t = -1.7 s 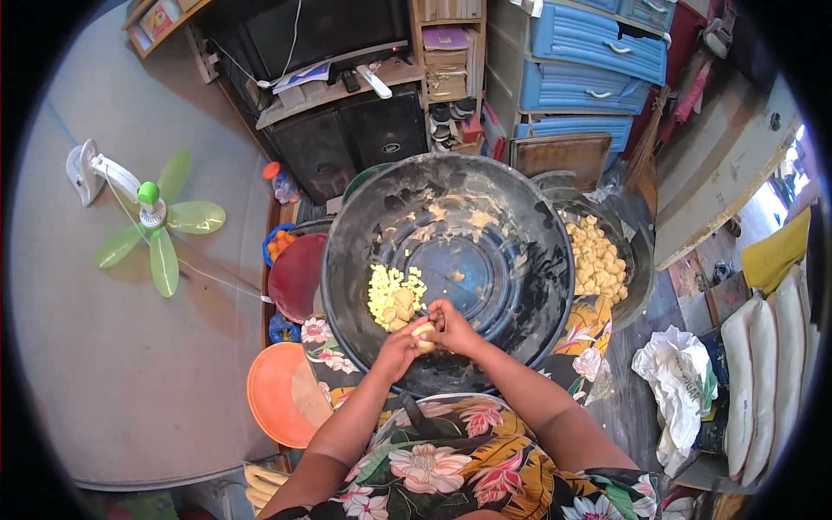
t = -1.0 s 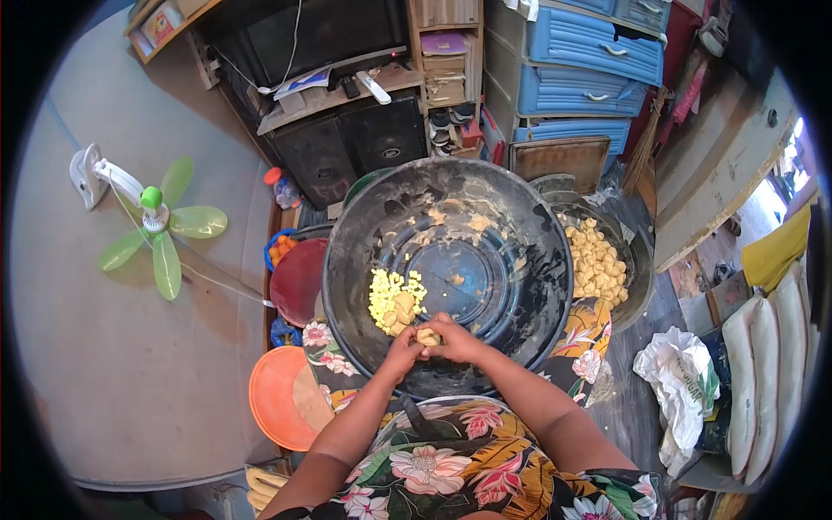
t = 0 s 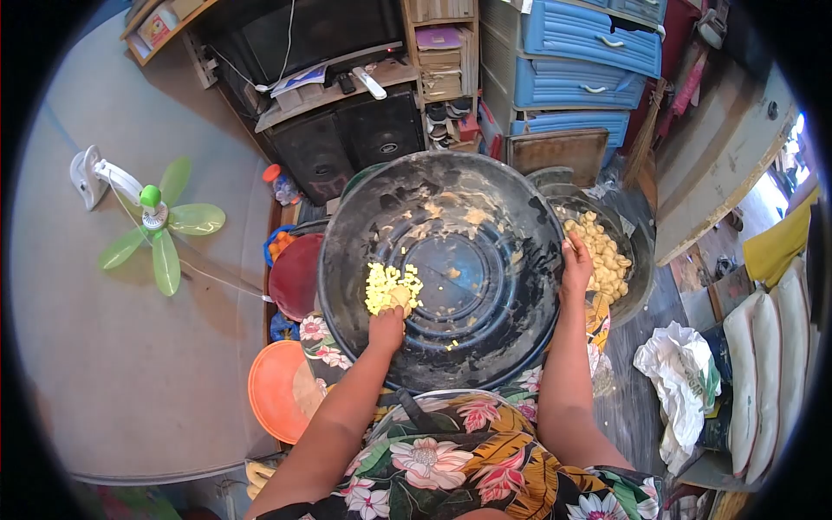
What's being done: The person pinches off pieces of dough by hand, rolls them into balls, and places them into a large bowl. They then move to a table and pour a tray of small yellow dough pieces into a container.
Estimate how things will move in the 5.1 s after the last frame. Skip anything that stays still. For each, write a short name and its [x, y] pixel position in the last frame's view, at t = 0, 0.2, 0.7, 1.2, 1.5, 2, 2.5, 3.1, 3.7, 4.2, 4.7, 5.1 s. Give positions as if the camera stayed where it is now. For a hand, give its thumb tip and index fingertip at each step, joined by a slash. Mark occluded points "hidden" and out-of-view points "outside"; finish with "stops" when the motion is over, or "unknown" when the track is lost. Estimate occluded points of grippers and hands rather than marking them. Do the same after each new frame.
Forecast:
small dough ball: [391, 313] [403, 323] [412, 327] [415, 324] [415, 335] [414, 314] [419, 327] [416, 334] [510, 254] hidden hidden hidden
larger dough ball: [400, 298] [400, 298] [400, 298] [400, 298] [400, 298] [400, 298] [400, 298] [400, 298] [400, 298] [401, 301] [405, 319] [409, 334]
left hand: [396, 325]/[398, 313] [398, 321]/[397, 315] [413, 327]/[413, 317] [411, 320]/[420, 315] [418, 325]/[429, 322] [411, 321]/[413, 306] [417, 318]/[420, 316] [410, 314]/[409, 317] [403, 312]/[405, 313] [398, 311]/[403, 293] [408, 327]/[410, 312] [407, 334]/[403, 325]
right hand: [564, 244]/[569, 233] [553, 249]/[556, 239] [418, 327]/[415, 315] [422, 320]/[423, 315] [419, 341]/[417, 339] [418, 333]/[426, 306] [423, 339]/[420, 307] [419, 353]/[416, 311] [513, 260]/[516, 243] [460, 333]/[450, 323] [465, 345]/[459, 341] [468, 336]/[466, 333]

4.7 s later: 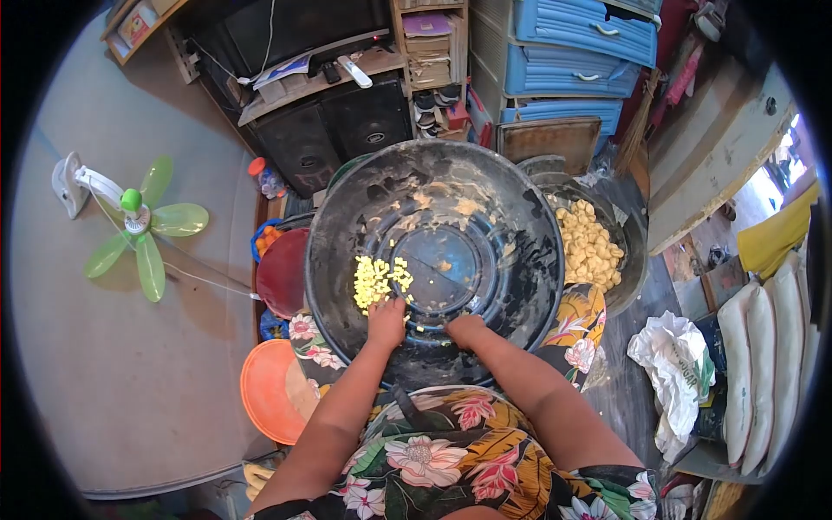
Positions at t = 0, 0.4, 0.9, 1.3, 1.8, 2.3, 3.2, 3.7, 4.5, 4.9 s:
larger dough ball: [396, 315] [401, 330] [396, 322] [400, 324] [407, 323] [403, 324] [409, 317] [417, 321] [407, 311] [409, 309]
left hand: [399, 322]/[400, 307] [398, 329]/[394, 320] [392, 319]/[394, 306] [398, 321]/[406, 306] [399, 320]/[410, 304] [399, 321]/[397, 307] [412, 314]/[409, 300] [420, 323]/[415, 309] [417, 317]/[405, 292] [418, 320]/[405, 291]
right hand: [458, 339]/[452, 335] [460, 330]/[458, 327] [457, 339]/[455, 336] [416, 317]/[412, 307] [420, 314]/[418, 302] [428, 330]/[422, 324] [417, 334]/[415, 318] [430, 319]/[425, 307] [418, 338]/[410, 308] [424, 326]/[417, 290]

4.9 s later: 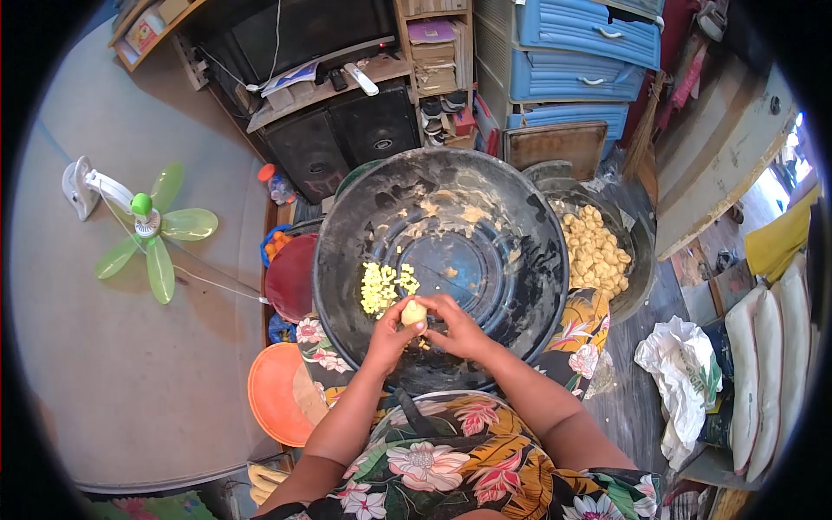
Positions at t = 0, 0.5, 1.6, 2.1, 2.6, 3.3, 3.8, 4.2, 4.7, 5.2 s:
larger dough ball: [413, 315] [417, 339] hidden hidden hidden hidden hidden hidden hidden hidden
small dough lump: hidden hidden [398, 337] [398, 337] [406, 338] [428, 321] [432, 324] [431, 322] [441, 330] [522, 275]
left hand: [422, 325]/[410, 297] [408, 308]/[413, 302] [351, 321]/[324, 302] [350, 303]/[330, 288] [401, 332]/[405, 325] [424, 321]/[425, 314] [428, 329]/[427, 314] [429, 326]/[425, 308] [448, 327]/[444, 310] [423, 328]/[431, 330]
right hand: [428, 332]/[422, 296] [416, 353]/[408, 331] [545, 264]/[568, 242] [569, 256]/[573, 245] [557, 261]/[566, 251] [438, 332]/[435, 316] [450, 321]/[442, 307] [441, 334]/[438, 319] [432, 350]/[437, 326] [518, 291]/[534, 264]

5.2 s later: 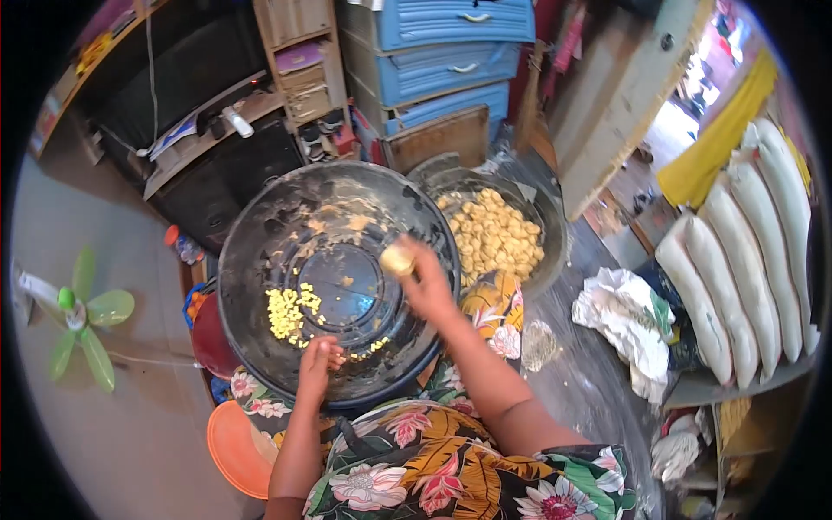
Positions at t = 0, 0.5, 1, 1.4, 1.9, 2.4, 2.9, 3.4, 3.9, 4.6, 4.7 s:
large black plastic basin: [338, 283] [335, 284] [336, 283] [335, 283] [338, 282] [340, 284] [342, 275] [346, 257] [373, 242] hidden hidden
left hand: [322, 340]/[334, 341] [351, 386]/[345, 380] [360, 389]/[356, 387] [360, 389]/[355, 387] [361, 388]/[357, 386] [310, 402]/[298, 390] [293, 399]/[258, 385] [291, 389]/[262, 361] [386, 411]/[379, 378] [724, 322]/[715, 318] [726, 327]/[721, 325]
right hand: [402, 280]/[411, 248] [512, 369]/[511, 365] [509, 408]/[508, 409] [513, 405]/[511, 407] [483, 387]/[483, 389] [506, 307]/[529, 288] [485, 326]/[502, 299] [502, 334]/[517, 320] [513, 447]/[517, 436] outside outside

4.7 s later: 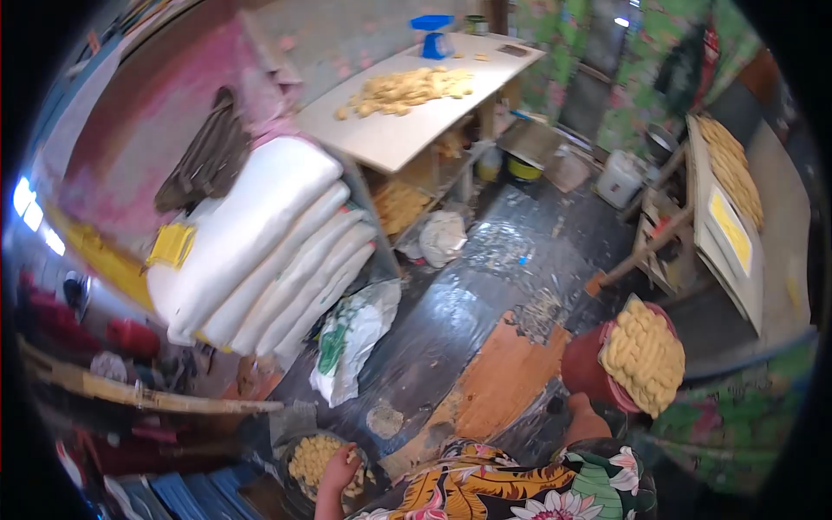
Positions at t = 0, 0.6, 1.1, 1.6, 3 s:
left hand: [358, 461]/[354, 447] [371, 416]/[372, 410] [369, 282]/[370, 270] [532, 232]/[540, 217] [723, 236]/[733, 238]
right hand: [566, 400]/[567, 401] [537, 408]/[537, 408] [496, 346]/[500, 344] [558, 237]/[558, 229] [736, 252]/[742, 261]

